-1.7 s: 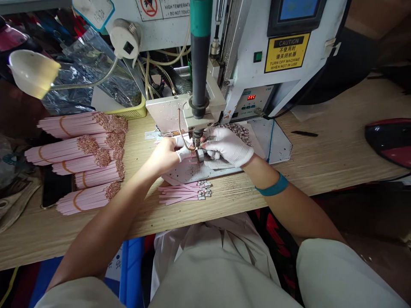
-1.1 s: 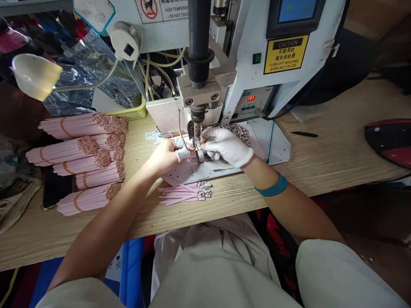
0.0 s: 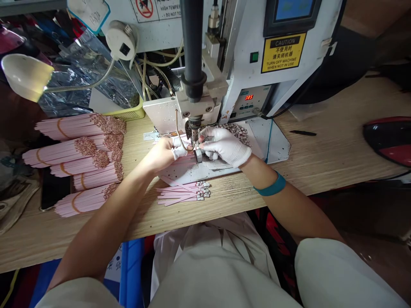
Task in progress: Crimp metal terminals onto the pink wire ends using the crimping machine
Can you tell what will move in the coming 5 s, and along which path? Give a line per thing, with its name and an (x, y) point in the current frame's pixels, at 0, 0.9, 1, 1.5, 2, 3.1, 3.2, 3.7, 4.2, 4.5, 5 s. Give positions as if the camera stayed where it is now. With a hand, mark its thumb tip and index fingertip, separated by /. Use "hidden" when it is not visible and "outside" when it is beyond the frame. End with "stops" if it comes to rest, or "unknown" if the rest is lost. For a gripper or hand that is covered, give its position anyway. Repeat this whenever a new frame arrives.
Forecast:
pink wire strip: (184, 148) (183, 187) (183, 187) (183, 187) (183, 187) (183, 187) (183, 187) (183, 187) hidden hidden hidden
pink wire strip: hidden hidden hidden (183, 152) (185, 152) (185, 150) (185, 150) (186, 149) (181, 160) (183, 190) (185, 197)
small metal terminal: hidden hidden hidden (206, 141) (198, 145) (197, 146) (197, 147) (198, 147) (196, 159) (199, 213) (199, 213)
left hand: (191, 153)/(192, 152) (184, 164)/(186, 167) (180, 161)/(185, 163) (187, 152)/(185, 154) (196, 155)/(193, 156) (195, 155)/(193, 154) (196, 154)/(193, 155) (191, 154)/(190, 155) (193, 168)/(192, 166) (178, 158)/(180, 156) (178, 179)/(174, 181)
right hand: (198, 147)/(201, 141) (217, 147)/(213, 149) (216, 143)/(212, 146) (204, 140)/(206, 139) (199, 144)/(200, 142) (200, 147)/(200, 143) (199, 147)/(201, 143) (200, 147)/(201, 142) (212, 136)/(212, 134) (216, 141)/(212, 143) (217, 135)/(207, 134)

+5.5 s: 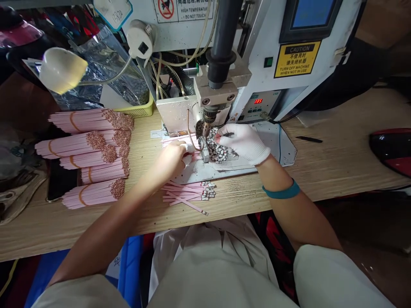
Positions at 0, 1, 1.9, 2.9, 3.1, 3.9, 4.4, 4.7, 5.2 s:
pink wire strip: hidden (191, 151) (192, 149) (193, 148) (193, 148) (187, 189) stops
small metal terminal: (215, 137) (205, 146) (205, 146) (206, 146) (206, 146) (199, 204) stops
left hand: (190, 157)/(189, 159) (199, 152)/(195, 157) (199, 153)/(197, 160) (203, 153)/(198, 155) (203, 153)/(198, 156) (187, 161)/(189, 162) (195, 155)/(194, 159) (201, 154)/(193, 159) (202, 155)/(201, 154)
right hand: (217, 139)/(216, 139) (209, 146)/(209, 142) (207, 147)/(208, 142) (208, 147)/(210, 140) (207, 147)/(209, 141) (218, 145)/(215, 144) (213, 144)/(210, 142) (208, 148)/(211, 143) (207, 147)/(207, 144)

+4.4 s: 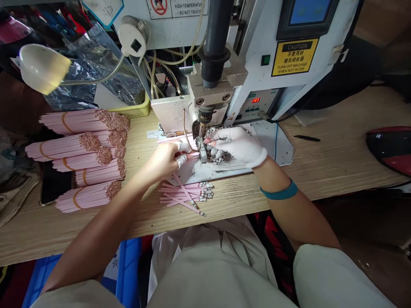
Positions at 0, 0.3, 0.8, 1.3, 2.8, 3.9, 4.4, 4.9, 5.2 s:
pink wire strip: (189, 154) (189, 153) (188, 150) (189, 149) (184, 187) stops
left hand: (192, 155)/(191, 159) (198, 155)/(190, 160) (199, 155)/(198, 154) (196, 153)/(193, 156) (186, 162)/(186, 164) (197, 156)/(193, 157) (195, 155)/(194, 156) (195, 154)/(194, 154) (196, 161)/(193, 162)
right hand: (210, 144)/(207, 142) (205, 148)/(208, 143) (204, 147)/(204, 144) (205, 148)/(207, 142) (223, 150)/(221, 153) (205, 147)/(204, 143) (205, 147)/(206, 142) (205, 147)/(206, 141) (216, 138)/(215, 134)

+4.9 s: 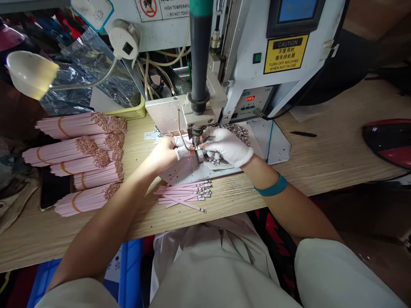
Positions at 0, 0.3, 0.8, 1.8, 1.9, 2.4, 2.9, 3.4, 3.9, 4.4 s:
pink wire strip: (186, 149) (183, 153) (183, 191) (183, 191) (183, 191) (183, 191) (183, 191) (183, 191) hidden hidden
pink wire strip: hidden hidden hidden (186, 152) (186, 152) (186, 150) (187, 149) (186, 149) (196, 185) hidden
small metal terminal: (199, 146) (195, 153) (200, 176) (200, 176) (200, 176) (200, 176) (200, 176) (200, 176) hidden hidden
left hand: (192, 153)/(191, 154) (193, 160)/(190, 162) (182, 162)/(183, 163) (197, 153)/(194, 154) (198, 153)/(195, 153) (195, 155)/(192, 155) (193, 154)/(190, 156) (194, 152)/(191, 155) (180, 189)/(188, 191) (182, 170)/(184, 170)
right hand: (201, 147)/(202, 140) (211, 137)/(211, 134) (216, 140)/(212, 140) (202, 147)/(202, 144) (202, 147)/(202, 143) (201, 147)/(202, 142) (201, 147)/(201, 142) (202, 146)/(203, 141) (210, 143)/(206, 142) (210, 140)/(209, 139)

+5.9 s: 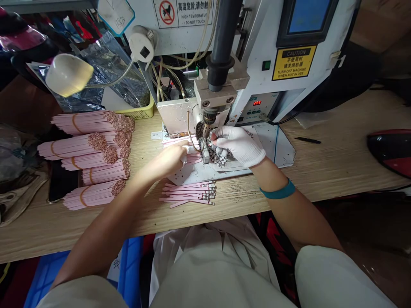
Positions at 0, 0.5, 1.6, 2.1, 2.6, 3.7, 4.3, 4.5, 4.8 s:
small metal terminal: (211, 139) (207, 144) (206, 147) (206, 147) (206, 146) hidden hidden hidden hidden
small metal terminal: hidden hidden hidden hidden hidden hidden (222, 144) (214, 145) (207, 147)
left hand: (182, 158)/(187, 162) (197, 152)/(191, 158) (194, 154)/(195, 156) (197, 154)/(198, 154) (201, 152)/(199, 154) (190, 165)/(188, 167) (187, 162)/(191, 162) (194, 158)/(192, 163) (200, 156)/(198, 157)
right hand: (213, 143)/(213, 139) (209, 147)/(209, 143) (209, 147)/(209, 143) (208, 147)/(209, 143) (209, 147)/(210, 142) (230, 137)/(226, 139) (222, 145)/(223, 145) (214, 146)/(214, 143) (209, 147)/(210, 143)

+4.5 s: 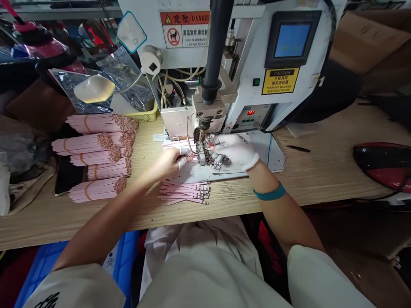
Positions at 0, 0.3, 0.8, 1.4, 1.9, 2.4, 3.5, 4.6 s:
pink wire strip: (189, 157) (190, 153) (190, 151) (191, 151) (191, 152) (184, 191) stops
small metal terminal: (209, 149) (203, 150) (201, 149) (202, 150) (202, 150) hidden hidden hidden
left hand: (191, 159)/(189, 164) (196, 157)/(195, 159) (197, 157)/(196, 158) (199, 157)/(198, 157) (197, 160)/(195, 162) (187, 160)/(189, 160) (196, 157)/(193, 158) (196, 156)/(194, 158)
right hand: (210, 149)/(210, 147) (205, 150)/(206, 146) (203, 150)/(204, 147) (203, 150)/(205, 146) (208, 146)/(210, 142) (220, 146)/(216, 148) (204, 150)/(204, 147) (203, 150)/(204, 146)

